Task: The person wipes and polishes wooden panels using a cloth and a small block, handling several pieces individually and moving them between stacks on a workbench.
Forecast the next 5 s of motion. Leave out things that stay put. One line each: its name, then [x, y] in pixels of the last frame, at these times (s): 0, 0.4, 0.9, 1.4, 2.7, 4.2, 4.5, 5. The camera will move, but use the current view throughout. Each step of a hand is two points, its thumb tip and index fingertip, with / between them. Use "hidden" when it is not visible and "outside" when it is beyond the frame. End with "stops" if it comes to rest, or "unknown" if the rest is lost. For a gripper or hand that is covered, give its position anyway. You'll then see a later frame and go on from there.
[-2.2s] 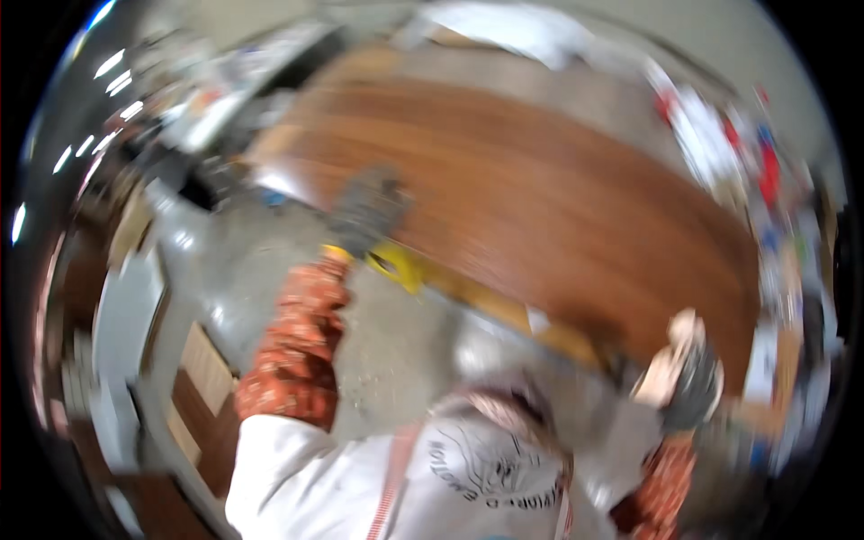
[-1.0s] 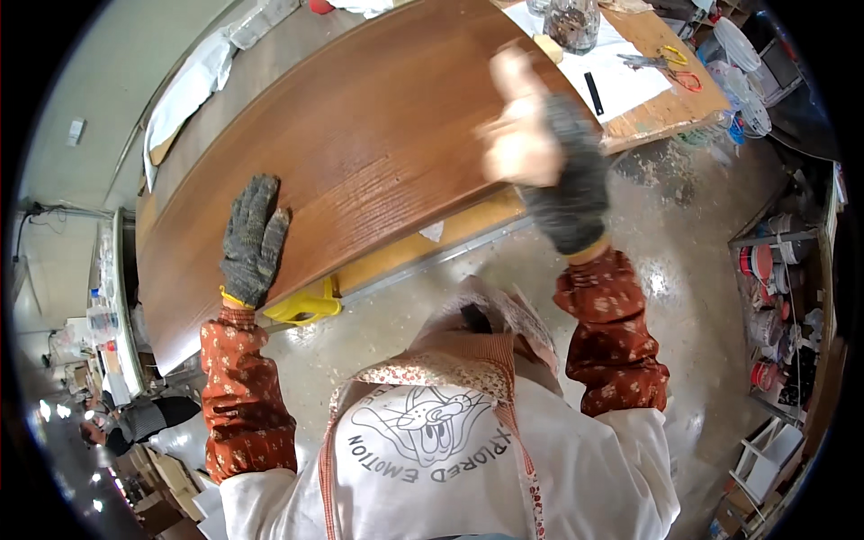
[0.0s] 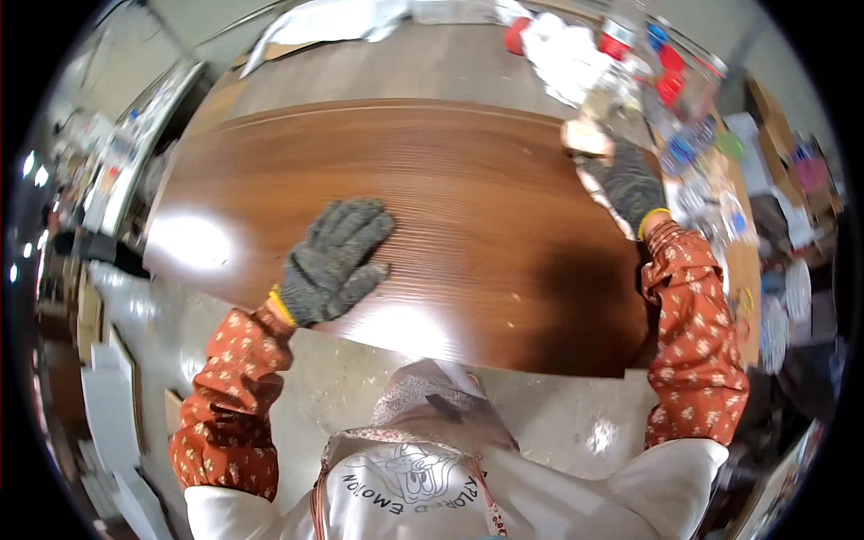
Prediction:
brown wooden panel: [412, 223] [412, 223] [412, 223] [412, 223] [351, 202] [275, 153] [264, 168] [277, 241]
stained cream cloth: [594, 159] [623, 106] [545, 122] [254, 111] [254, 264] [565, 224] stops
left hand: [384, 266]/[391, 219] [414, 272]/[413, 221] [270, 263]/[262, 234] [210, 257]/[201, 235] [156, 291]/[164, 286] [177, 390]/[180, 386] [199, 426]/[208, 415] [293, 468]/[315, 458]
right hand: [604, 146]/[609, 122] [622, 119]/[636, 97] [537, 117]/[533, 93] [255, 114]/[254, 105] [246, 285]/[239, 249] [667, 208]/[691, 193] [675, 253]/[677, 223] [694, 250]/[705, 226]

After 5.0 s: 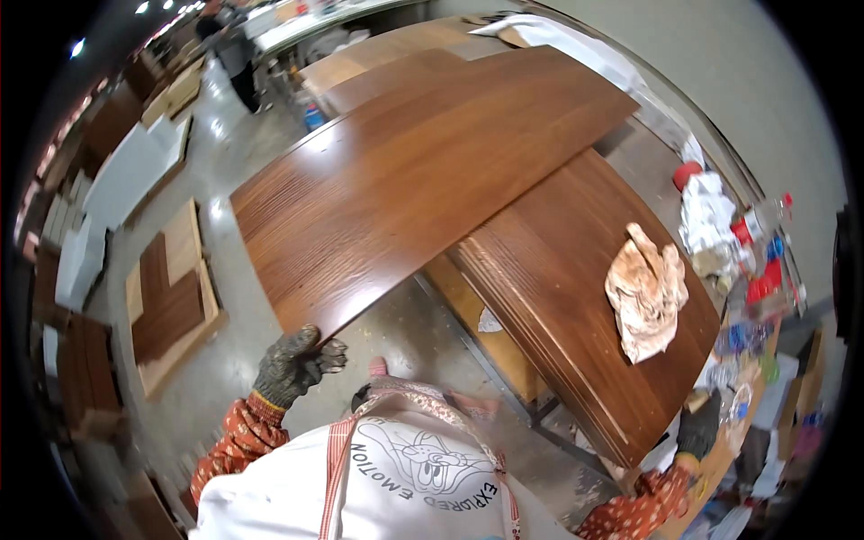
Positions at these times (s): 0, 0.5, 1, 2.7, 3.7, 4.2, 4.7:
brown wooden panel: [439, 162] [439, 185] [439, 185] [444, 220] [455, 197] [474, 190] [469, 179]
small sanding block: [697, 401] [552, 297] [405, 219] [261, 246] [384, 359] [514, 428] [688, 437]
left hand: [304, 326]/[326, 334] [340, 376]/[351, 364] [230, 309]/[246, 302] [332, 247]/[349, 231] [323, 186]/[341, 186] [315, 187]/[327, 184] [278, 195]/[293, 185]
right hand: [697, 401]/[715, 390] [517, 316]/[594, 267] [408, 240]/[412, 208] [259, 260]/[262, 237] [389, 385]/[405, 366] [502, 434]/[541, 433] [680, 435]/[713, 434]

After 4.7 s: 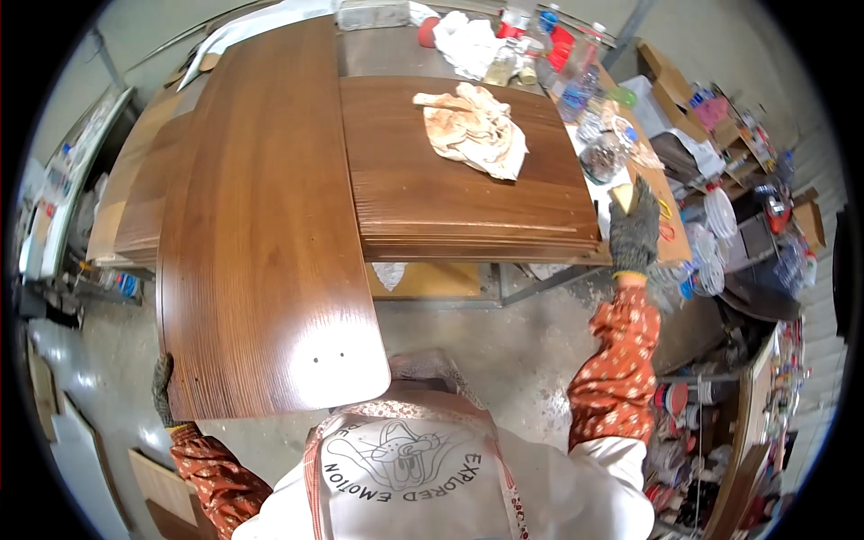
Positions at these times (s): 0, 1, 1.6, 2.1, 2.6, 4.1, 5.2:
brown wooden panel: [267, 202] [298, 243] [277, 287] [301, 307] [333, 228] stops
stained cream cloth: [473, 131] [395, 138] [353, 337] [408, 414] [418, 376] [430, 385] [452, 350]
clear plastic bottle with blue label: [576, 93] [576, 93] [576, 93] [576, 93] [576, 93] [497, 118] [515, 227]
left hand: [164, 376]/[163, 356] [266, 387]/[262, 374] [285, 380]/[272, 363] [314, 366]/[285, 354] [422, 396]/[413, 371] [390, 383]/[394, 371] [430, 360]/[419, 341]
right hand: [613, 202]/[637, 177] [374, 119]/[359, 97] [354, 351]/[331, 350] [410, 363]/[390, 385] [458, 424]/[445, 394] [519, 49]/[504, 39] [499, 320]/[468, 317]

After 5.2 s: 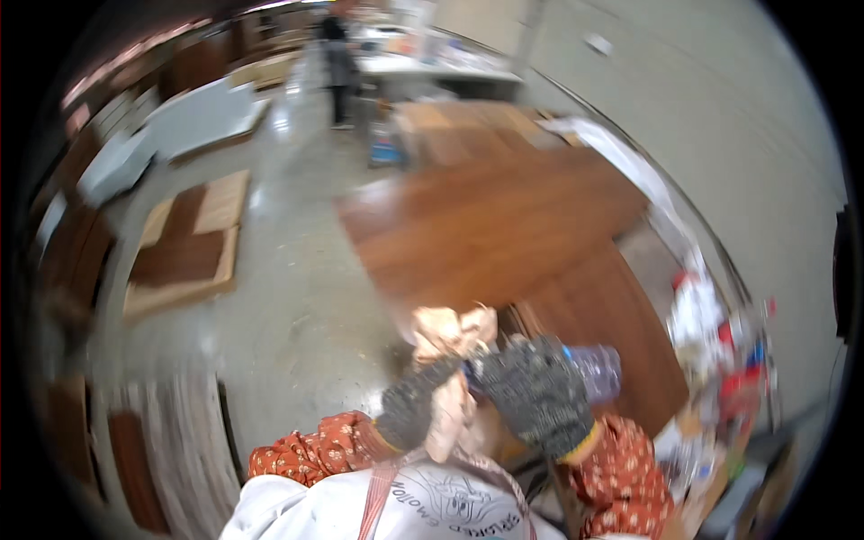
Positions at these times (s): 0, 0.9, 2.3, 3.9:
brown wooden panel: [499, 223] [499, 223] [424, 208] [473, 228]
stained cream cloth: [450, 364] [454, 414] [328, 215] [372, 265]
clear plastic bottle with blue label: [560, 374] [737, 344] hidden hidden
left hand: [431, 366]/[441, 355] [430, 443]/[458, 409] [338, 210]/[328, 189] [385, 290]/[408, 257]
right hand: [487, 389]/[479, 361] [701, 311]/[721, 295] [437, 344]/[414, 315] [485, 355]/[470, 328]

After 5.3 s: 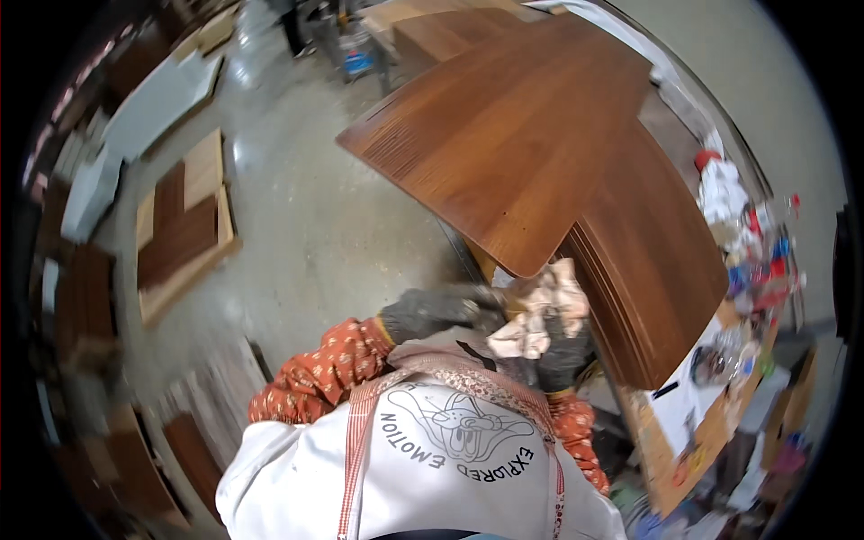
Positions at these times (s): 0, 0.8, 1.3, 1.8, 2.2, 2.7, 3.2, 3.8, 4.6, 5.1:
brown wooden panel: [520, 128] [493, 100] [505, 87] [499, 102] [504, 88] [497, 105] [498, 9] [505, 1] [508, 129] [493, 134]
stained cream cloth: [543, 310] [443, 179] [492, 114] [638, 115] [664, 123] [583, 95] [518, 5] [656, 5] [768, 287] [511, 44]
left hand: [472, 311]/[499, 298] [393, 162]/[406, 156] [348, 151]/[353, 145] [297, 162]/[306, 155] [322, 105]/[326, 110] [342, 58]/[337, 60] outside outside [305, 40]/[311, 46] [341, 45]/[339, 43]
right hand: [548, 303]/[543, 282] [420, 204]/[447, 164] [478, 121]/[482, 123] [634, 105]/[640, 106] [664, 116]/[671, 123] [558, 99]/[566, 85] [522, 24]/outside [666, 32]/outside [695, 251]/[706, 258] [505, 36]/[512, 38]

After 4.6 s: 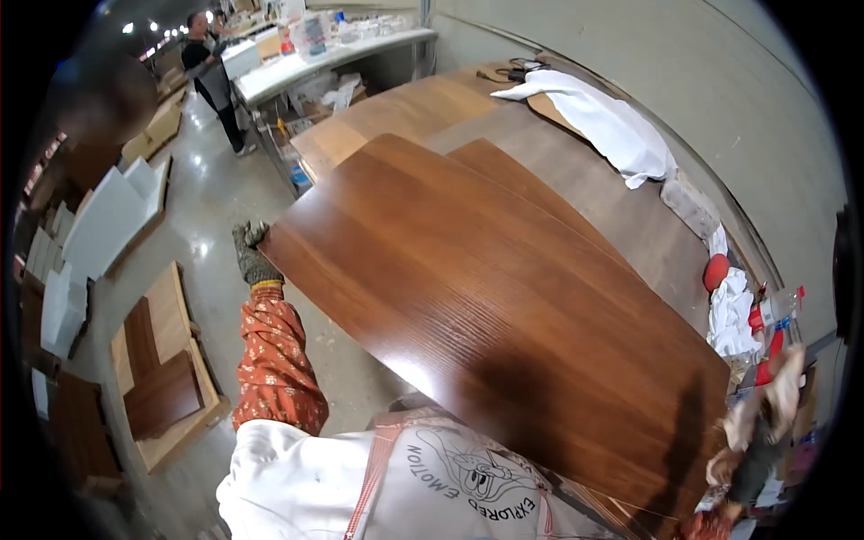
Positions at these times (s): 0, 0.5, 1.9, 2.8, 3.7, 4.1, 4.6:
brown wooden panel: [506, 310] [489, 309] [524, 338] stops
stained cream cloth: [763, 412] [510, 214] [361, 214] [670, 308] [615, 299] [696, 424] [674, 465]
left hand: [236, 228]/[245, 236] [283, 240]/[281, 229] [403, 260]/[400, 243] [353, 236]/[342, 203] [440, 310]/[460, 277] [569, 383]/[604, 342] [650, 482]/[679, 463]
right hand: [698, 392]/[708, 388] [503, 206]/[508, 199] [355, 212]/[353, 206] [663, 305]/[675, 303] [590, 310]/[590, 279] [682, 429]/[704, 406] [721, 457]/[731, 443]

